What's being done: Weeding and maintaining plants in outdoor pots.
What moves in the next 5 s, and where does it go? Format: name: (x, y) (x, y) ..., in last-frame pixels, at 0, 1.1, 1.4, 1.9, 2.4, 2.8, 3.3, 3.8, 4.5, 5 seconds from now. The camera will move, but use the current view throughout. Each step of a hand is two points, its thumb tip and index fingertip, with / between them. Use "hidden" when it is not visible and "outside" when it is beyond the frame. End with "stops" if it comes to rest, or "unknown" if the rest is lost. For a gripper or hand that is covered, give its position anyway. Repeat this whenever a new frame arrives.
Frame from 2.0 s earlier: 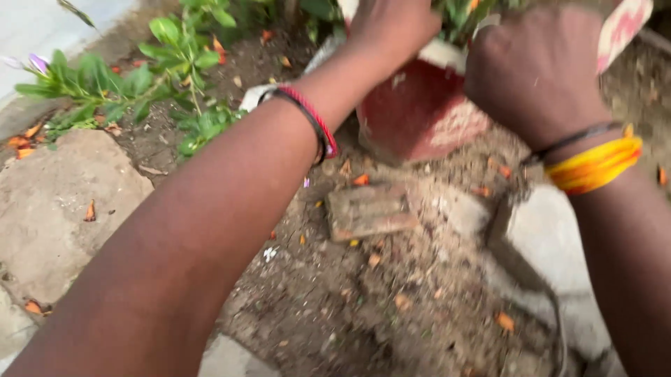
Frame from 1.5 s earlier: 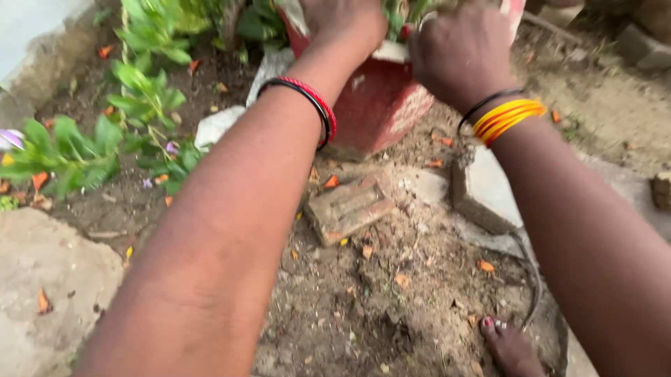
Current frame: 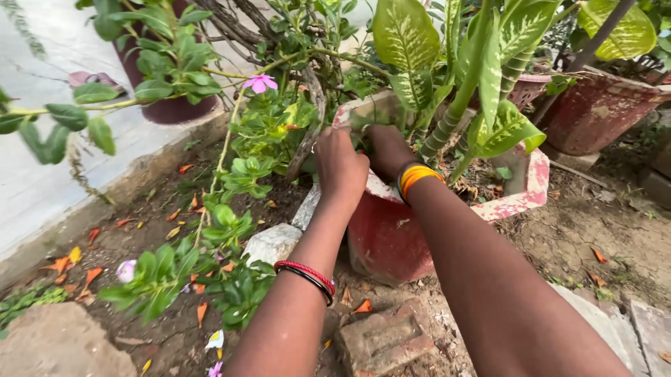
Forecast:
pink perforated plastic basket: (527, 88) (527, 88) (527, 88) (527, 88) (527, 88) (527, 88) (527, 88) (527, 88) (527, 88) (515, 77)
small tuft of green weeds: hidden hidden hidden hidden (374, 127) (373, 122) (379, 127) (385, 132) (576, 170) hidden
left hand: (355, 154)/(350, 137) (357, 149)/(356, 114) (366, 130)/(365, 120) (368, 123)/(368, 118) (350, 116)/(356, 123) (349, 114)/(355, 122) (366, 117)/(377, 121) (377, 126)/(375, 128) (589, 183)/(557, 157) (555, 192)/(520, 144)
right hand: (365, 153)/(369, 145) (374, 111)/(373, 101) (372, 115)/(372, 106) (373, 115)/(380, 110) (370, 164)/(374, 158) (370, 157)/(373, 154) (394, 119)/(393, 113) (396, 132)/(389, 121) (594, 161)/(581, 164) (557, 31)/(559, 35)

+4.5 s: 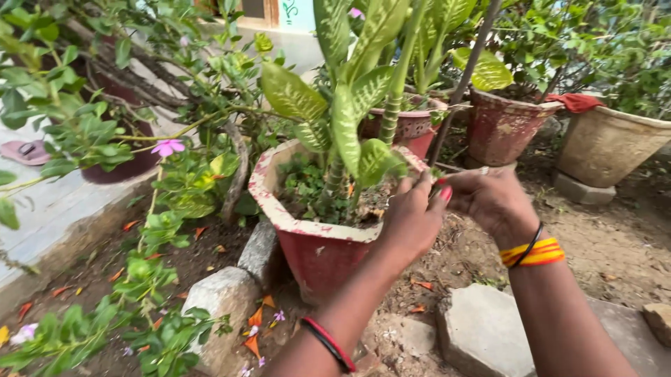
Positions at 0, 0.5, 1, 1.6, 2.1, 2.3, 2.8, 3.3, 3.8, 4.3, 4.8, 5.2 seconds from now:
pink perforated plastic basket: (407, 117) (405, 113) (415, 104) (457, 121) (470, 114) (499, 148) (548, 278) (524, 322) (504, 320) stops
left hand: (442, 196)/(424, 177) (435, 204)/(405, 168) (435, 206)/(407, 171) (445, 210)/(416, 179) (443, 188)/(419, 181) (426, 150)/(418, 161) (493, 254)/(473, 224) (477, 331)/(459, 296) (414, 191)/(404, 186) (294, 195)/(299, 187) (300, 198)/(299, 191) (298, 189)/(294, 185)
right hand: (454, 177)/(447, 180) (428, 75)/(431, 77) (410, 125)/(418, 126) (433, 146)/(438, 134) (442, 146)/(447, 147) (455, 158)/(461, 158) (516, 323)/(511, 314) (497, 350)/(518, 361) (422, 205)/(420, 201) (302, 206)/(299, 196) (314, 194)/(315, 190) (318, 189)/(311, 187)

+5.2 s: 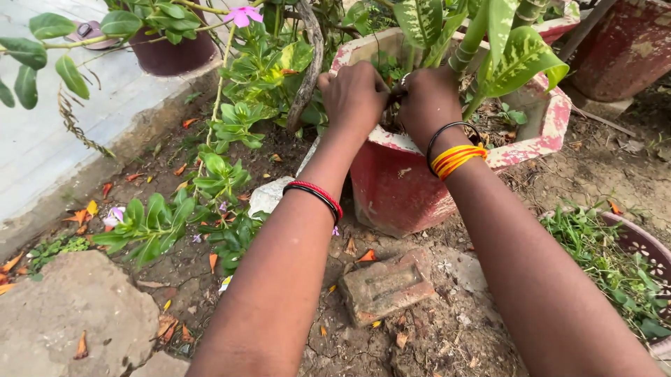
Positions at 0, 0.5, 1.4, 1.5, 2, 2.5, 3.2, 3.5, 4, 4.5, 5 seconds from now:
bunch of leafy green weeds: hidden hidden hidden hidden (398, 96) (395, 67) (388, 58) (389, 56) (402, 55) (389, 43) (435, 30)
left hand: (382, 94)/(379, 89) (403, 74)/(396, 64) (477, 150)/(462, 149) (439, 135)/(429, 121) (387, 98)/(391, 75) (376, 66)/(380, 60) (378, 65)/(381, 58) (382, 69)/(382, 60) (380, 63)/(381, 52) (396, 58)/(392, 47) (427, 53)/(422, 34)
right hand: (407, 97)/(400, 92) (401, 91)/(400, 80) (635, 251)/(644, 232) (608, 252)/(623, 235) (409, 101)/(399, 77) (412, 63)/(417, 63) (394, 79)/(402, 76) (392, 79)/(400, 76) (400, 55)/(409, 54) (394, 39)/(401, 33) (442, 38)/(444, 31)

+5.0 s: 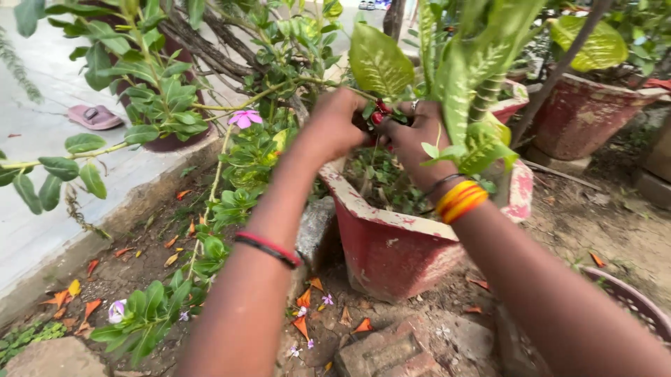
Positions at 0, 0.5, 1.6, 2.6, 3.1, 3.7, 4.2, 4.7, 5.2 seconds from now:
bunch of leafy green weeds: (377, 115) (660, 250) hidden hidden hidden hidden hidden hidden hidden
handful of weeds and dry leaves: hidden hidden hidden (356, 147) (356, 138) (355, 129) (362, 128) (368, 126) (367, 134)
left hand: (373, 134)/(367, 118) (647, 269)/(626, 260) (336, 156)/(342, 141) (345, 168)/(339, 167) (344, 165)/(341, 170) (366, 149)/(369, 151) (353, 139)/(351, 125) (352, 139)/(356, 133) (352, 127)/(356, 125)
right hand: (384, 122)/(386, 116) (657, 262)/(648, 252) (369, 168)/(364, 163) (363, 136)/(359, 138) (373, 115)/(365, 108) (370, 116)/(367, 110) (364, 142)/(356, 127) (372, 132)/(373, 129) (371, 144)/(377, 140)

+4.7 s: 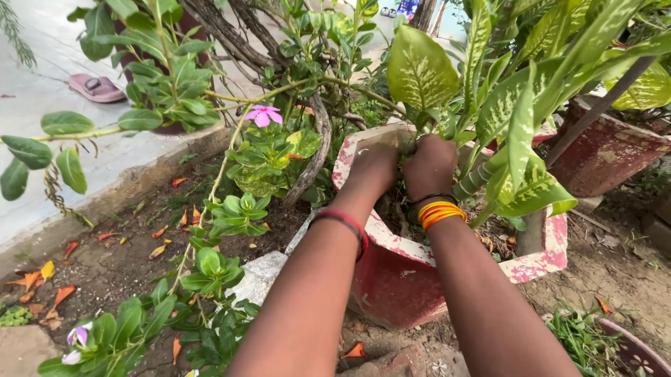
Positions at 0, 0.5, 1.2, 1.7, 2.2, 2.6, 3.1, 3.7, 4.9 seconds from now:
handful of weeds and dry leaves: (409, 147) (404, 154) (406, 139) (400, 145) (398, 147) (389, 159) (390, 157) (387, 152) (379, 159)
left hand: (389, 157)/(393, 151) (391, 145)/(394, 143) (392, 129)/(394, 123) (373, 174)/(378, 168) (374, 168)/(377, 167) (372, 165)/(376, 160) (372, 161)/(378, 157) (365, 155)/(375, 153) (367, 152)/(375, 141)
right hand: (413, 154)/(414, 151) (406, 165)/(412, 162) (408, 150)/(419, 141) (408, 154)/(410, 153) (410, 153)/(411, 150) (383, 168)/(390, 166) (374, 170)/(384, 172) (385, 158)/(400, 158) (370, 173)/(388, 169)

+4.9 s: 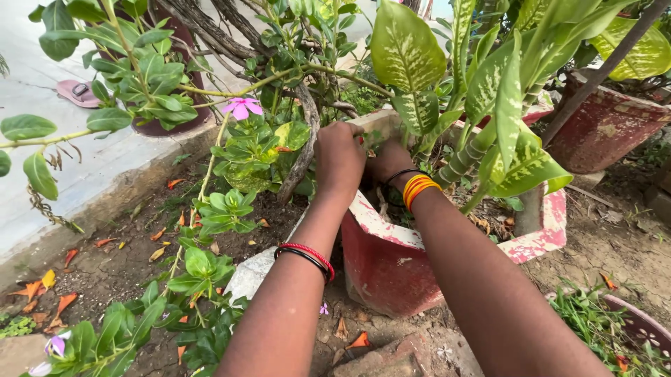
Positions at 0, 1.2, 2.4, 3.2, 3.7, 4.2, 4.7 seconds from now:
handful of weeds and dry leaves: (372, 147) outside hidden hidden hidden hidden hidden
left hand: (356, 140)/(363, 127) (645, 271)/(663, 246) (399, 195)/(397, 186) (421, 208)/(421, 193) (419, 196)/(419, 179) (431, 192)/(418, 180) (444, 167)/(445, 168)
right hand: (364, 162)/(382, 156) (670, 257)/(666, 252) (471, 202)/(461, 184) (448, 206)/(444, 192) (451, 185)/(451, 179) (449, 181)/(447, 189) (479, 171)/(481, 155)

